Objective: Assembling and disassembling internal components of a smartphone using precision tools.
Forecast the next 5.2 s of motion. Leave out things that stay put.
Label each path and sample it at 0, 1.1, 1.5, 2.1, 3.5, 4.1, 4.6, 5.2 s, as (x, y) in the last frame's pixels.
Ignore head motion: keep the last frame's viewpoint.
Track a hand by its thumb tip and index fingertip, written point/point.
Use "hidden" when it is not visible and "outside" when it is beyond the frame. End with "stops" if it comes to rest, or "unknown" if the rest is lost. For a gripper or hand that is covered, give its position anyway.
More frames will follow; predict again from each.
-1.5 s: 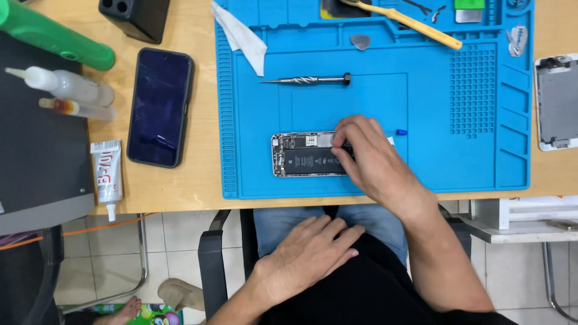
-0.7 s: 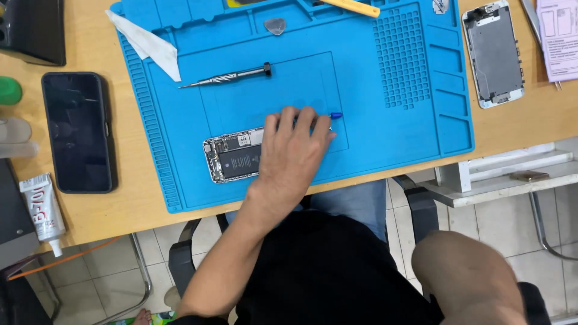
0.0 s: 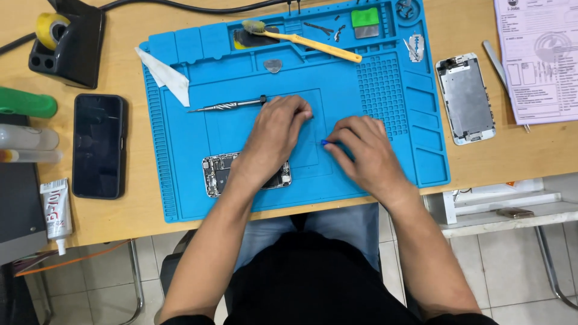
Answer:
opened smartphone with exposed battery: (247, 173) (252, 175) (251, 173) (246, 174) (272, 172) (271, 156) (271, 150) (271, 150)
metal precision screwdriver: (229, 106) (229, 106) (229, 106) (229, 106) (331, 179) (386, 132) (415, 141) (396, 130)
small blue-capped tool: (325, 143) outside outside outside stops
left hand: (307, 112)/(310, 115) (210, 165)/(209, 172) (208, 165)/(209, 170) (247, 192)/(225, 150) (303, 184)/(303, 173) (269, 179)/(255, 141) (318, 121)/(307, 95) (297, 103)/(302, 109)
right hand: (329, 145)/(330, 143) outside outside (409, 6)/outside (335, 189)/(328, 164) (369, 125)/(408, 113) (413, 136)/(419, 161) (402, 133)/(393, 117)

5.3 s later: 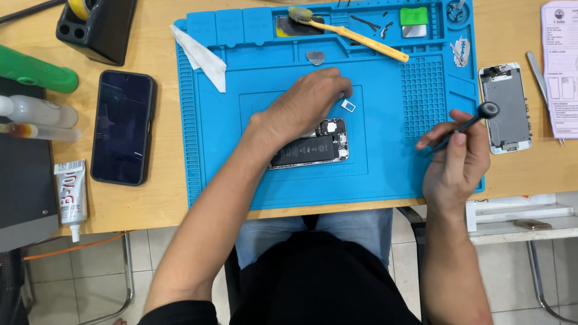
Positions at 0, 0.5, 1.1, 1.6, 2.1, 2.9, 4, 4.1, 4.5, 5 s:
opened smartphone with exposed battery: (305, 144) (305, 144) (309, 124) (305, 121) stops
metal precision screwdriver: (459, 131) (472, 134) (430, 46) (358, 61) (354, 68) (339, 78) (344, 67) (340, 67) (341, 64) (339, 61)
small white SIM tray: (348, 106) (314, 95) (275, 82) stops
left hand: (336, 95)/(345, 101) (319, 80)/(314, 81) (307, 153)/(305, 102) (263, 60)/(264, 52) (267, 64)/(268, 59) (268, 68)/(270, 64) stops
right hand: (460, 134)/(451, 116) (469, 136)/(480, 125) (401, 54)/(499, 18) (335, 75)/(374, 38) (329, 82)/(364, 49) (324, 91)/(351, 60) (334, 77)/(356, 40) (337, 76)/(355, 41) (338, 74)/(358, 42) (337, 72)/(354, 37)

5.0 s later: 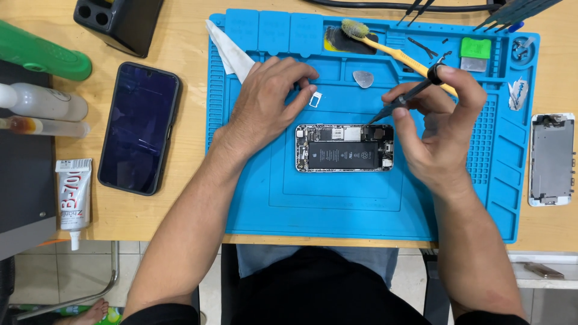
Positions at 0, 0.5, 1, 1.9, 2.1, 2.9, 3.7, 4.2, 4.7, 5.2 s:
metal precision screwdriver: (406, 97) (434, 82) (414, 94) (403, 107) (404, 109) (412, 99) outside outside outside outside
right hand: (398, 107)/(439, 80) (413, 94)/(496, 48) (396, 105)/(463, 63) (391, 117)/(434, 91) (389, 117)/(433, 92) (401, 109)/(455, 77) outside outside outside (552, 77)/(552, 78)

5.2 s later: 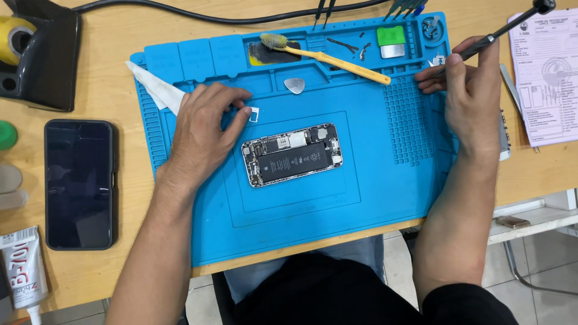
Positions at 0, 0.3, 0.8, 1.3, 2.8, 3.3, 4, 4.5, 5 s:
metal precision screwdriver: (483, 42) (474, 46) (503, 45) (323, 105) (288, 124) (299, 103) (297, 113) (300, 105) (510, 40)
right hand: (455, 51)/(457, 52) (450, 52)/(451, 56) (478, 52)/(459, 52) (311, 124)/(345, 74) (286, 138)/(288, 103) (301, 116)/(309, 76) (304, 115)/(307, 81) (297, 121)/(313, 65) (478, 47)/(501, 33)

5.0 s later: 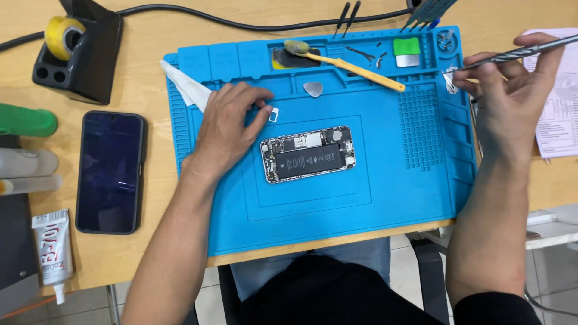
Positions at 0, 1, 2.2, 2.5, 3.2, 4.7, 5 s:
metal precision screwdriver: (519, 53) (499, 54) (318, 111) (330, 114) (285, 159) (274, 150) (273, 152)
right hand: (489, 59)/(511, 47) (476, 60)/(484, 60) (309, 123)/(336, 89) (320, 124)/(362, 91) (276, 171)/(289, 153) (281, 154)/(277, 133) (279, 156)/(276, 129)

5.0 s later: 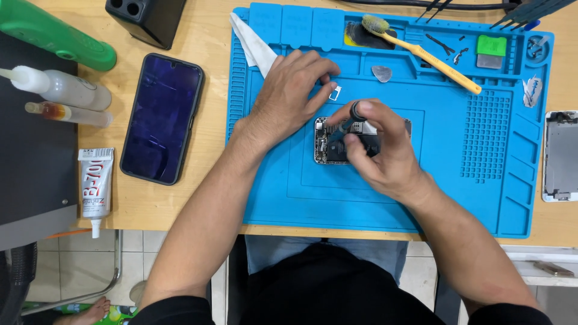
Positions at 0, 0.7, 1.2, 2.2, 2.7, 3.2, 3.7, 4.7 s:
metal precision screwdriver: (342, 129) (524, 91) outside outside (355, 95) (349, 95) (342, 94) (340, 95)
right hand: (343, 136)/(359, 104) (476, 92)/(531, 63) (562, 86)/(567, 87) outside (336, 115)/(388, 64) (332, 108)/(376, 69) (332, 111)/(352, 76) (340, 101)/(353, 72)

